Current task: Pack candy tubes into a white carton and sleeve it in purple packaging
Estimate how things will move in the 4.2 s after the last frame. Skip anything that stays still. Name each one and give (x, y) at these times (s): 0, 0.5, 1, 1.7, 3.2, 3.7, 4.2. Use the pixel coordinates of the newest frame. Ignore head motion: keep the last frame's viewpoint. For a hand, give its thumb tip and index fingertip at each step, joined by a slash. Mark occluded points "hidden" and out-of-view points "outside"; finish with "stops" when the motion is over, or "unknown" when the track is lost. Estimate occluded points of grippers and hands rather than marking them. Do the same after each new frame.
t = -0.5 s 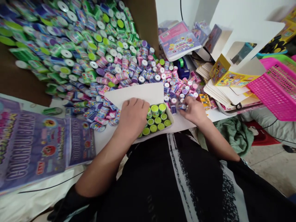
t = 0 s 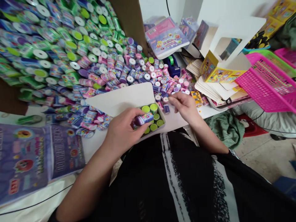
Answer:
purple-capped candy tube: (145, 118) (141, 120) stops
purple-capped candy tube: (171, 106) (168, 107) (148, 115) stops
purple-capped candy tube: hidden hidden hidden (181, 106) hidden hidden (153, 113)
left hand: (148, 121)/(145, 116) (142, 122)/(139, 120) (137, 123)/(134, 123) (120, 109)/(122, 110) unknown
right hand: (163, 101)/(165, 105) (167, 109)/(166, 100) (150, 118)/(148, 117) (180, 109)/(179, 104) (157, 124)/(162, 119) unknown

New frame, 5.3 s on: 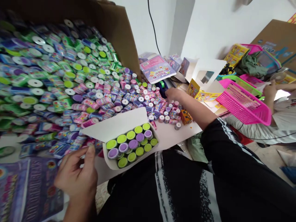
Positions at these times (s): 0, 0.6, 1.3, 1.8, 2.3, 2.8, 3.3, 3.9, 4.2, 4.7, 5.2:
pink candy tube: hidden (169, 90) (131, 151) (131, 158) hidden hidden hidden hidden hidden (133, 153) (130, 155)
pink candy tube: hidden hidden (118, 162) (115, 165) (118, 162) (118, 161) (119, 161) (123, 158) (121, 156) (123, 162) (119, 164)
right hand: (166, 101)/(168, 98) (162, 98)/(163, 93) (134, 154)/(128, 151) (130, 160)/(126, 154) (128, 157)/(129, 155) (120, 165)/(119, 149) (119, 164)/(116, 158) (128, 159)/(123, 153) (127, 155)/(120, 151) (130, 156)/(127, 154) (134, 149)/(131, 149)

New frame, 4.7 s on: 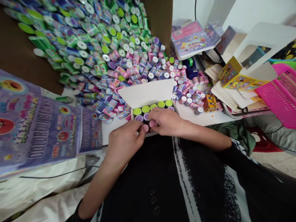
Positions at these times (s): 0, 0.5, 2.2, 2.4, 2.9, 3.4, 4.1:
pink candy tube: hidden hidden hidden (192, 76) (157, 118) (157, 119) (159, 121)
pink candy tube: hidden hidden hidden (191, 90) (161, 105) (170, 107) (167, 119)
right hand: (151, 125)/(149, 123) (156, 120)/(154, 119) (194, 79)/(197, 79) (183, 90)/(186, 83) (158, 125)/(154, 114) (168, 109)/(176, 107) (169, 120)/(169, 119)

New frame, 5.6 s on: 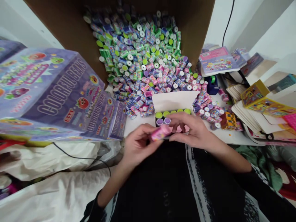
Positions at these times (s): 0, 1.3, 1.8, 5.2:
pink candy tube: (160, 133) (193, 126) (193, 126) hidden
left hand: (160, 140)/(155, 134) (148, 116)/(144, 115) (148, 117)/(146, 116) (160, 119)/(157, 119)
right hand: (171, 134)/(170, 125) (196, 117)/(198, 119) (192, 116)/(196, 114) (161, 132)/(165, 132)

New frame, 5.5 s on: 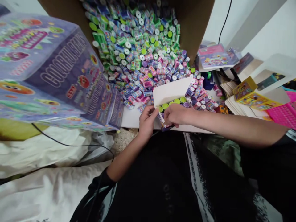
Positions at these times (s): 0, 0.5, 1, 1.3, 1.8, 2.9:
white and purple candy carton: (173, 105) (172, 104) (173, 105) (173, 104) (173, 104) (182, 100)
left hand: (159, 109)/(157, 109) (164, 123)/(155, 108) (169, 130)/(156, 110) (170, 129)/(160, 111) (168, 129)/(163, 112) unknown
right hand: (166, 125)/(168, 125) (160, 120)/(163, 122) (163, 120)/(163, 123) (166, 120)/(163, 122) (165, 118)/(163, 120) (179, 103)/(184, 97)

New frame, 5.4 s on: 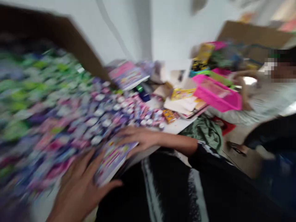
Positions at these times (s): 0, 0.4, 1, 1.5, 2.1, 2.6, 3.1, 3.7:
white and purple candy carton: (118, 159) (113, 161) (109, 162) (107, 162) (109, 161) (111, 161) (112, 158) (116, 158)
left hand: (121, 180)/(107, 149) (120, 175)/(94, 159) (120, 173)/(88, 158) (120, 182)/(81, 158) (119, 180)/(83, 158) (124, 179)/(72, 166) (120, 174)/(95, 161) (118, 176)/(96, 162)
right hand: (125, 155)/(116, 146) (121, 167)/(107, 152) (110, 176)/(92, 168) (108, 173)/(84, 170) (107, 175)/(83, 173) (102, 183)/(85, 173) (126, 158)/(112, 148) (131, 157)/(115, 150)

